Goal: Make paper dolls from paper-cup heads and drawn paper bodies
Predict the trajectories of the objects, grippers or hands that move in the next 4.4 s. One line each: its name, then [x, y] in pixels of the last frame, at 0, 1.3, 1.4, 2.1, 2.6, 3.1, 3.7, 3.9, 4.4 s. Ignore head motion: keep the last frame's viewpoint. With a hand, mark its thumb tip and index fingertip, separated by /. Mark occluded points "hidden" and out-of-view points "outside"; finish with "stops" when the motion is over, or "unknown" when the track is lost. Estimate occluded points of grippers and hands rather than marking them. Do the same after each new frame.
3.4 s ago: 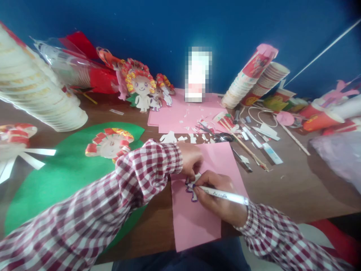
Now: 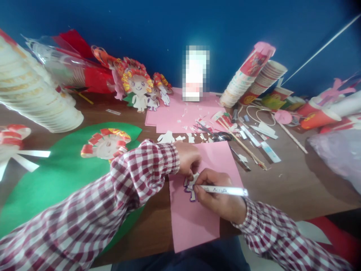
white acrylic marker with purple tip: [222, 190] [237, 181] [241, 180] [258, 196] [228, 189] [219, 187] [281, 187] [297, 209] outside
white paper doll body with purple outline: [191, 186] [191, 186] [191, 186] [191, 186] [191, 186] [191, 186] [234, 175] [244, 192] [266, 233]
left hand: [191, 177]/[192, 174] [190, 177]/[193, 174] [190, 177]/[193, 173] [193, 160]/[190, 157] [186, 172]/[185, 165] [187, 166]/[184, 160] [176, 225]/[175, 212] outside/[198, 249] [209, 253]/[209, 225]
right hand: [195, 187]/[197, 190] [208, 176]/[210, 182] [216, 172]/[211, 174] [235, 180]/[224, 175] [217, 184]/[213, 171] [211, 185]/[210, 171] [262, 186]/[267, 167] [277, 206]/[282, 186] [330, 270]/[337, 238]

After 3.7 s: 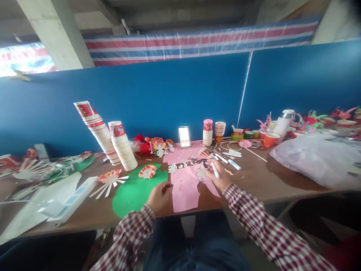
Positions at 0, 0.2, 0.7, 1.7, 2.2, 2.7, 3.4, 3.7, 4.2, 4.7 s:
white acrylic marker with purple tip: [215, 170] [221, 176] [225, 183] [213, 197] [217, 202] [217, 225] [217, 212] [211, 167] [199, 154] [195, 156]
white paper doll body with purple outline: [201, 173] [206, 179] [206, 186] [191, 201] [192, 204] [194, 204] [193, 200] [185, 172] [184, 158] [186, 158]
left hand: [173, 188]/[174, 187] [184, 215]/[185, 203] [190, 204]/[190, 195] [195, 200]/[192, 196] [194, 201]/[192, 200] [198, 207]/[195, 206] [195, 198]/[194, 198] [184, 168]/[184, 168] [184, 154]/[184, 154] [187, 155]/[186, 157]
right hand: [207, 171]/[207, 163] [211, 176]/[213, 168] [214, 182]/[213, 172] [200, 193]/[198, 185] [204, 199]/[198, 190] [199, 214]/[199, 216] [201, 203]/[200, 203] [199, 163]/[198, 163] [193, 151]/[192, 151] [189, 154]/[189, 155]

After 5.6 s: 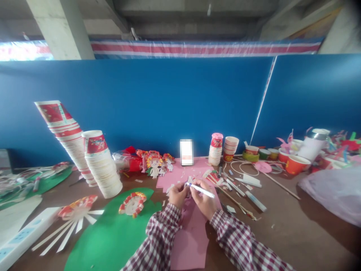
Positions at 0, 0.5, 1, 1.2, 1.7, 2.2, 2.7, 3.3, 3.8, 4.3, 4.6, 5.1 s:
white acrylic marker with purple tip: [201, 190] [201, 190] [201, 190] [201, 190] [201, 190] [201, 189] [201, 189] [206, 188] [207, 186] [207, 186] [200, 184] [200, 179]
left hand: [192, 185]/[191, 184] [192, 185]/[191, 186] [192, 185]/[191, 185] [192, 186]/[191, 185] [192, 185]/[191, 185] [191, 185]/[191, 184] [192, 185]/[191, 186] [191, 185]/[189, 183] [190, 184]/[189, 184] [188, 183]/[186, 182] [188, 183]/[185, 182] [185, 182]/[183, 182]
right hand: [192, 187]/[192, 187] [193, 187]/[193, 188] [192, 187]/[192, 188] [192, 187]/[192, 188] [192, 186]/[192, 187] [193, 186]/[192, 187] [192, 187]/[191, 187] [196, 183]/[195, 183] [198, 182]/[198, 182] [200, 181]/[199, 175] [204, 184]/[200, 172] [200, 183]/[197, 177]

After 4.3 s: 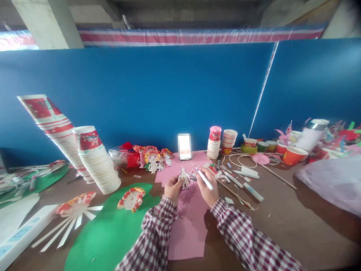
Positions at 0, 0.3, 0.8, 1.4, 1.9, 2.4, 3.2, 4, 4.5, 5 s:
white acrylic marker with purple tip: [205, 179] [198, 178] [198, 173] [197, 175] [197, 175] [197, 177] [197, 178] [199, 180] [202, 184] [209, 185]
white paper doll body with purple outline: [184, 178] [184, 178] [183, 178] [185, 179] [185, 179] [185, 179] [185, 180] [185, 180] [190, 188] [192, 194]
left hand: [186, 177]/[184, 176] [186, 177]/[184, 176] [183, 176]/[181, 176] [183, 175]/[180, 177] [184, 175]/[181, 176] [184, 176]/[182, 176] [184, 176]/[182, 176] [181, 176]/[181, 176] [189, 185]/[186, 181] [192, 196]/[191, 187]
right hand: [198, 174]/[197, 169] [202, 178]/[198, 166] [198, 177]/[195, 171] [197, 179]/[192, 175] [198, 178]/[193, 175] [200, 180]/[193, 176] [199, 181]/[193, 177] [202, 181]/[194, 176] [201, 179]/[200, 174] [200, 190]/[202, 194]

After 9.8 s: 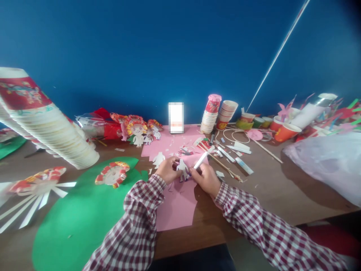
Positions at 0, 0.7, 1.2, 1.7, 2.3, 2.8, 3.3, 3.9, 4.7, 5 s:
right hand: [190, 168]/[193, 172] [193, 166]/[193, 169] [188, 172]/[189, 177] [187, 172]/[188, 177] [187, 172]/[187, 177] [186, 172]/[186, 176] [186, 171]/[187, 176] [187, 172]/[190, 177] stops

